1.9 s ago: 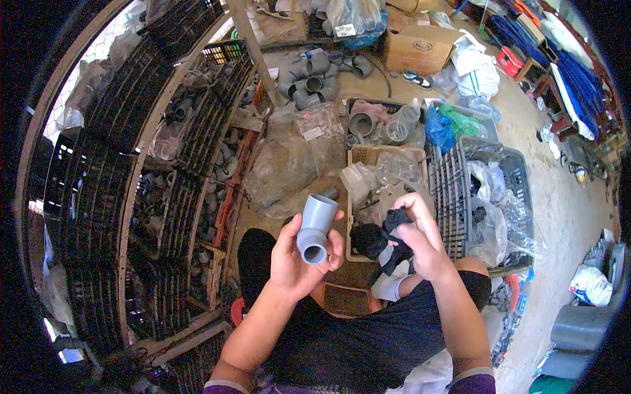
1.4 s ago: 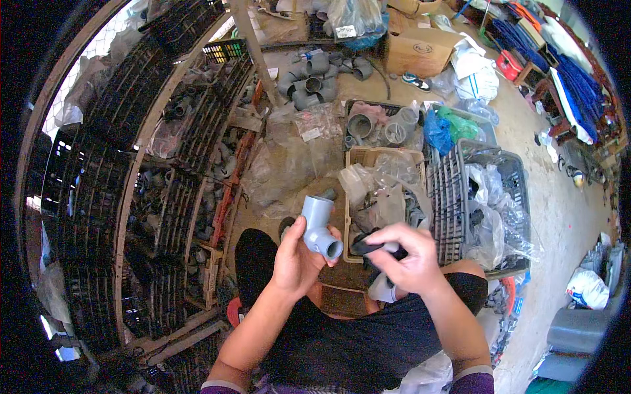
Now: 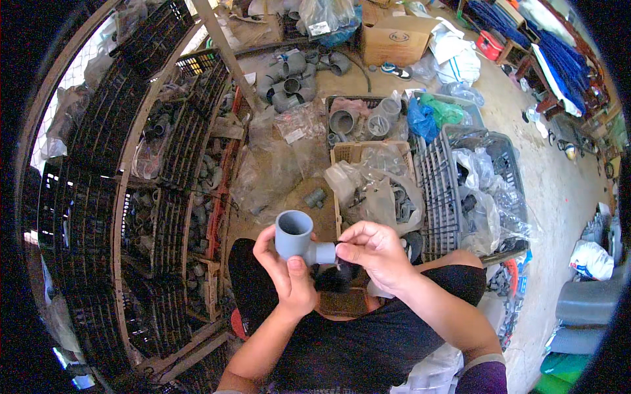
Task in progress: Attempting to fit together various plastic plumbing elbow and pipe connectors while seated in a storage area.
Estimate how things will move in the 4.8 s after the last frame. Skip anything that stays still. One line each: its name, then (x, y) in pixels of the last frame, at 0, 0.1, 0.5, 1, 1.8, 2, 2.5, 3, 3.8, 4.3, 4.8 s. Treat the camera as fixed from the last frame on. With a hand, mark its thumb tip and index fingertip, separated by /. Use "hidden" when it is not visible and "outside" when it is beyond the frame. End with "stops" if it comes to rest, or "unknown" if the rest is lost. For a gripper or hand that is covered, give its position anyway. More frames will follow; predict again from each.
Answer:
grey PVC elbow fitting: (300, 244) (301, 245) (288, 244) (292, 250) (302, 248) (306, 254) (288, 239) (297, 239) (303, 250) (334, 277) (303, 262)
black cloth rag with white print: (337, 273) (347, 271) (343, 257) (352, 267) (340, 275) (347, 289) (350, 263) (349, 262) (357, 249) (372, 267) (357, 262)
left hand: (293, 259)/(271, 224) (300, 260)/(277, 226) (280, 255)/(266, 231) (287, 261)/(269, 234) (298, 262)/(280, 226) (305, 269)/(286, 231) (281, 251)/(272, 223) (296, 253)/(277, 223) (316, 264)/(281, 232) (331, 287)/(309, 261) (291, 276)/(306, 239)
right hand: (339, 248)/(339, 244) (337, 248)/(340, 246) (331, 267)/(329, 239) (337, 270)/(335, 256) (344, 265)/(345, 254) (342, 271)/(345, 259) (333, 264)/(336, 250) (354, 259)/(353, 238) (362, 258)/(360, 240) (370, 265)/(371, 251) (353, 260)/(357, 249)

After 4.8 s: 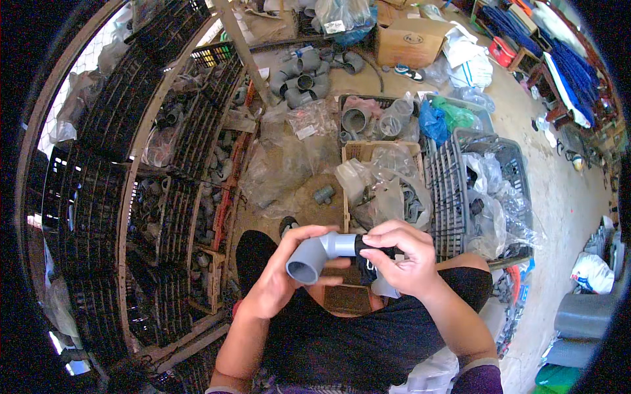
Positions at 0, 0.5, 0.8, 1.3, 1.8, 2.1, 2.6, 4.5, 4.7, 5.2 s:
grey PVC elbow fitting: (317, 253) (317, 253) (323, 261) (317, 248) (321, 250) (319, 250) (328, 259) (326, 256) (323, 254) (313, 244)
black cloth rag with white print: (369, 256) (369, 251) (375, 266) (364, 256) (367, 249) (370, 253) (371, 265) (369, 279) (365, 274) (350, 245)
left hand: (305, 266)/(320, 230) (303, 255)/(318, 230) (312, 268)/(322, 240) (306, 254)/(315, 230) (306, 253)/(317, 229) (303, 253)/(313, 231) (317, 266)/(323, 248) (316, 257)/(331, 234) (321, 260)/(331, 240) (312, 251)/(315, 223)
right hand: (365, 253)/(370, 242) (364, 259)/(365, 241) (360, 261)/(366, 251) (354, 262)/(360, 237) (366, 257)/(365, 231) (370, 260)/(360, 243) (365, 261)/(367, 247) (359, 251)/(358, 248) (352, 254)/(353, 247) (361, 255)/(354, 233)

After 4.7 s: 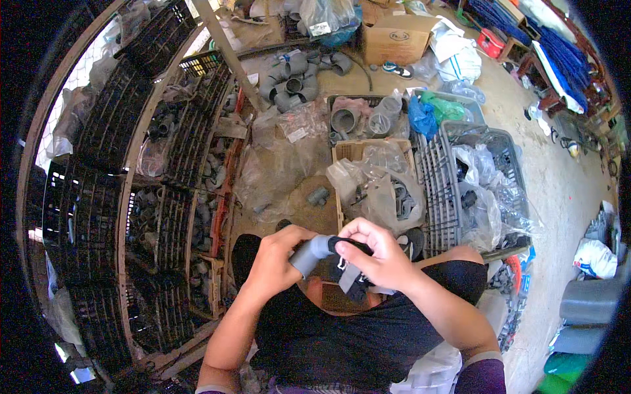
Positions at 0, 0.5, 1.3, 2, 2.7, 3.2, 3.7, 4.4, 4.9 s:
grey PVC elbow fitting: (312, 252) (300, 243) (299, 241) (291, 239) (298, 249) (292, 237) (303, 251) (299, 251) (292, 240)
black cloth rag with white print: (353, 270) (334, 241) (336, 245) (333, 234) (344, 267) (330, 236) (339, 255) (350, 271) (340, 250)
left hand: (310, 258)/(318, 238) (300, 249)/(300, 222) (301, 243)/(301, 222) (290, 244)/(295, 218) (291, 262)/(309, 224) (292, 247)/(298, 217) (293, 265)/(313, 227) (289, 266)/(310, 227) (291, 241)/(301, 221)
right hand: (339, 250)/(340, 244) (347, 251)/(337, 229) (333, 253)/(339, 242) (338, 245)/(338, 227) (340, 235)/(325, 250) (338, 244)/(340, 225) (336, 260)/(346, 246) (337, 237)/(337, 266) (333, 258)/(340, 234)

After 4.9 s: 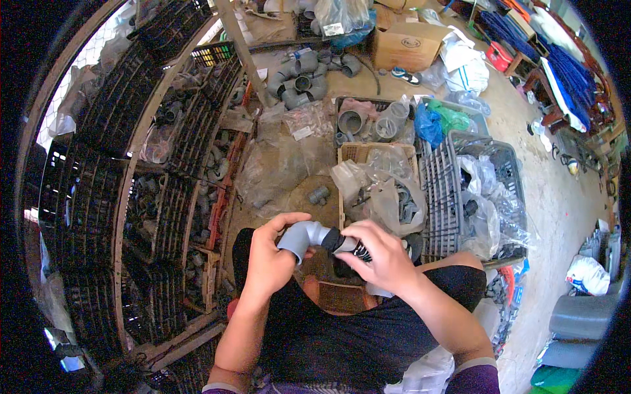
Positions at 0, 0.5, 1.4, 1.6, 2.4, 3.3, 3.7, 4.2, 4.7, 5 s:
grey PVC elbow fitting: (301, 236) (311, 238) (317, 231) (303, 225) (304, 235) (323, 241) (325, 247) (322, 223) (325, 228) (331, 231)
black cloth rag with white print: (348, 249) (354, 256) (360, 259) (355, 254) (376, 223) (360, 257) (367, 254) (358, 240) (367, 245) (371, 239)
left hand: (300, 237)/(310, 218) (302, 249)/(320, 216) (326, 256)/(324, 213) (317, 251)/(306, 207) (321, 263)/(304, 215) (333, 262)/(323, 220) (328, 254)/(327, 231) (330, 260)/(315, 201) (329, 244)/(320, 207) (332, 247)/(324, 213)
right hand: (341, 256)/(349, 233) (348, 238)/(345, 245) (362, 222)/(347, 239) (377, 210)/(359, 222) (387, 219)/(377, 201) (358, 260)/(352, 237) (355, 252)/(356, 232) (358, 235)/(359, 218) (374, 246)/(370, 213) (376, 243)/(374, 226)

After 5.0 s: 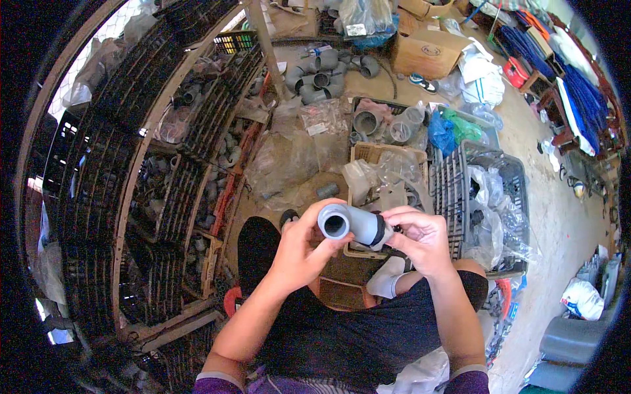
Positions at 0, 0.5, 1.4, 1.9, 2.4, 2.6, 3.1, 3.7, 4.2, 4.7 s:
grey PVC elbow fitting: (346, 223) (331, 214) (336, 215) (353, 228) (342, 221) (340, 223) (347, 228) (336, 227) (329, 232) (327, 239)
black cloth rag with white print: (384, 234) (364, 240) (374, 241) (394, 244) (382, 235) (382, 235) (386, 239) (380, 235) (403, 213) (409, 220)
left hand: (346, 238)/(340, 205) (334, 227)/(327, 196) (336, 225)/(333, 198) (350, 244)/(348, 209) (342, 232)/(337, 204) (342, 235)/(334, 205) (338, 241)/(339, 208) (333, 238)/(338, 206) (319, 235)/(329, 219) (312, 235)/(334, 222)
right hand: (388, 238)/(388, 222) (373, 239)/(373, 211) (371, 241)/(378, 214) (379, 241)/(385, 224) (385, 243)/(384, 216) (385, 246)/(387, 224) (376, 238)/(382, 220) (366, 248)/(378, 214) (413, 211)/(428, 203) (424, 206)/(423, 197)

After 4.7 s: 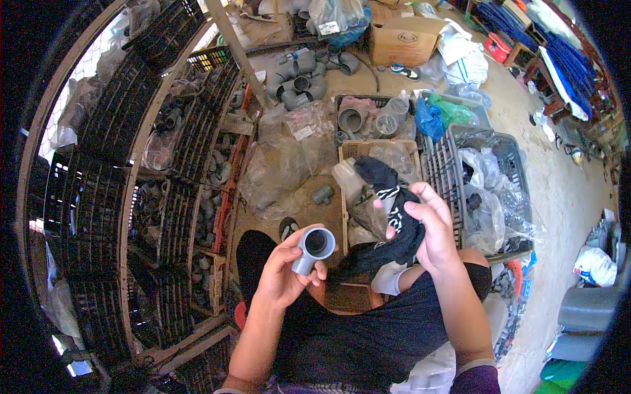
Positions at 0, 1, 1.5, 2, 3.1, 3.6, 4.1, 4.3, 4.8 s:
grey PVC elbow fitting: (314, 247) (318, 255) (321, 254) (318, 250) (345, 244) (338, 238) (339, 254) (339, 258) (347, 253)
black cloth rag with white print: (394, 219) (377, 210) (376, 235) (375, 233) (415, 237) (372, 240) (363, 273) (356, 280) (364, 283)
left hand: (297, 246)/(320, 229) (300, 254)/(320, 230) (303, 254)/(321, 230) (302, 256)/(319, 230) (330, 254)/(344, 217) (332, 253)/(336, 216) (330, 269)/(339, 237) (329, 268)/(344, 240) (335, 259)/(347, 229)
right hand: (408, 202)/(407, 192) (375, 236)/(380, 194) (366, 240)/(355, 224) (367, 232)/(361, 217) (399, 241)/(403, 225) (364, 259)/(364, 247) (356, 279)/(353, 263) (346, 287)/(346, 272) (347, 300)/(342, 280)

